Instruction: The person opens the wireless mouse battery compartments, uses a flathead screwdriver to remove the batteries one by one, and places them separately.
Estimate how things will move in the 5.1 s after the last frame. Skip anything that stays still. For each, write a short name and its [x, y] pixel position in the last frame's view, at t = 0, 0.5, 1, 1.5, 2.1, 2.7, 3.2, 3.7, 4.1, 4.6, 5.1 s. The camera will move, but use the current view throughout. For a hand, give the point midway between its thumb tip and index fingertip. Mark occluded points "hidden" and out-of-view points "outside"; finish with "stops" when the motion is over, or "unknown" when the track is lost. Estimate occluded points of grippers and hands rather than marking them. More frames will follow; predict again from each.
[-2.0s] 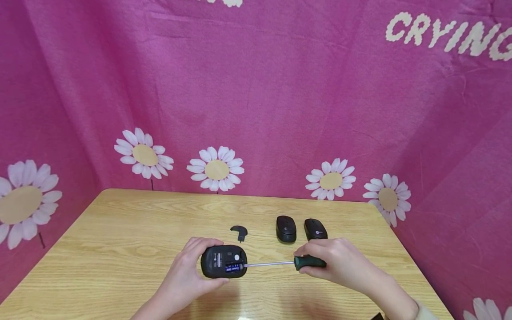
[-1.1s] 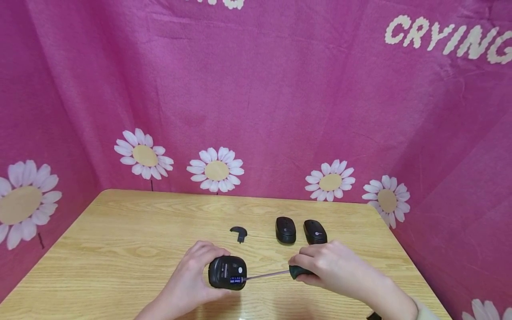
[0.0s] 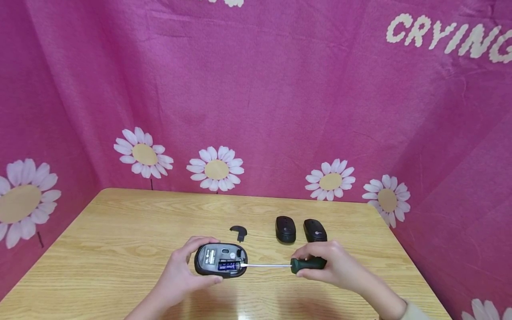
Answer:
green-handled flathead screwdriver: [293, 265] [288, 266] [284, 267] [288, 265] [299, 254] [311, 249] [315, 248] [317, 252] [317, 254] [317, 254] [327, 255]
blue AA battery: [229, 266] [226, 261] [228, 257] [228, 256] [225, 257] [222, 257] [221, 258] [221, 258] [222, 258] [223, 258] [229, 258]
right hand: [297, 263] [292, 262] [288, 263] [291, 260] [302, 253] [312, 247] [317, 244] [319, 249] [320, 250] [319, 247] [307, 241]

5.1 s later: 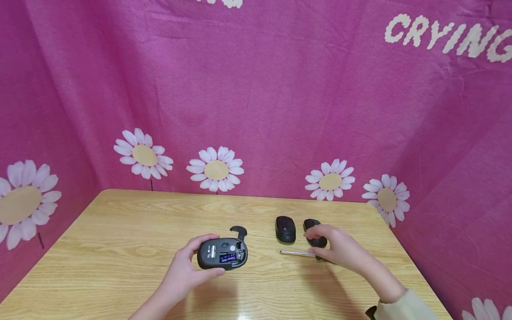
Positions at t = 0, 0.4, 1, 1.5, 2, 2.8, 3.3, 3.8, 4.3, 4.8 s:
black wireless mouse: [222, 253] [228, 254] [239, 254] [244, 254] [241, 251] [223, 234] [211, 221] [206, 218] [208, 222] [209, 225]
blue AA battery: [229, 258] [235, 258] [246, 259] [251, 259] [249, 257] [257, 236] [262, 222] [260, 224] [258, 229] [258, 233]
left hand: [227, 248] [233, 249] [243, 250] [247, 250] [245, 249] [228, 231] [216, 219] [211, 216] [213, 221] [213, 223]
right hand: [307, 241] [294, 242] [271, 249] [262, 254] [261, 253] [269, 232] [273, 221] [271, 222] [268, 225] [267, 229]

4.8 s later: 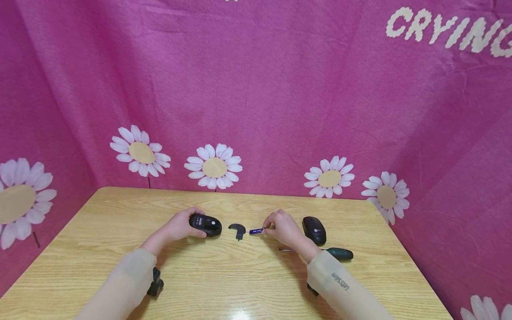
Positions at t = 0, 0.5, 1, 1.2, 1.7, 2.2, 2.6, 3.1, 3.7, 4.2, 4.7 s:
left hand: [211, 221] [209, 222] [208, 220] [208, 217] [219, 207] [239, 205] [257, 209] [279, 215] [286, 224] [288, 223] [287, 216]
right hand: [266, 227] [268, 230] [268, 230] [269, 227] [278, 219] [291, 212] [299, 211] [297, 215] [293, 221] [293, 221] [294, 216]

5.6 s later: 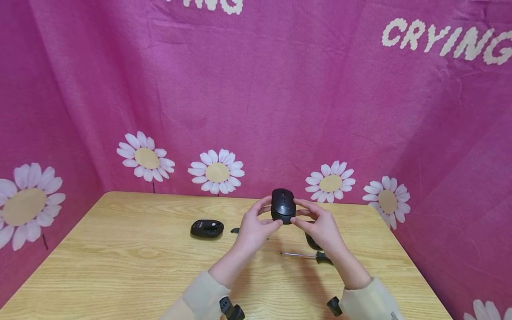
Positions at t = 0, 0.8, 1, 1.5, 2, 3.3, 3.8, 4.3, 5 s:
black wireless mouse: [282, 206] [275, 208] [271, 215] [261, 232] [256, 248] [250, 274] [248, 283] [246, 288] [247, 288]
left hand: [280, 206] [266, 209] [264, 214] [254, 230] [250, 244] [247, 264] [247, 263] [245, 267] [246, 268]
right hand: [294, 208] [287, 212] [284, 216] [278, 233] [271, 245] [265, 263] [262, 266] [257, 267] [254, 268]

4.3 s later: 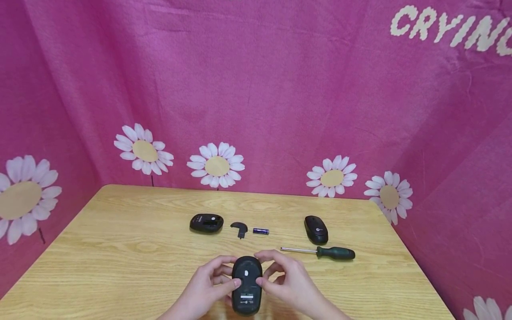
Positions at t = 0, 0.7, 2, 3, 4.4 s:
black wireless mouse: [246, 284] [247, 285] [239, 287] [197, 271] [197, 267]
black plastic battery cover: [250, 263] [251, 264] [250, 248] [239, 246] [238, 254]
left hand: [245, 264] [246, 264] [240, 264] [200, 254] [201, 249]
right hand: [258, 264] [254, 265] [255, 244] [244, 243] [248, 247]

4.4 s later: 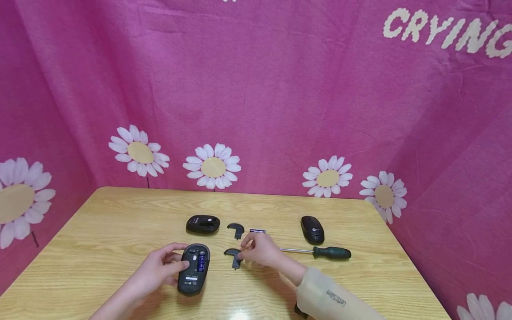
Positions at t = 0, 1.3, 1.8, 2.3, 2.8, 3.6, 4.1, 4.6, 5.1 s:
black wireless mouse: [194, 268] [226, 271] [238, 286] [241, 292] [249, 277] [250, 267] [248, 267] [240, 263] [227, 261]
left hand: [197, 250] [229, 250] [243, 263] [248, 267] [246, 257] [254, 261] [252, 265] [245, 260] [233, 257]
right hand: [244, 248] [256, 236] [253, 254] [255, 266] [264, 255] [267, 252] [267, 252] [277, 246] [300, 237]

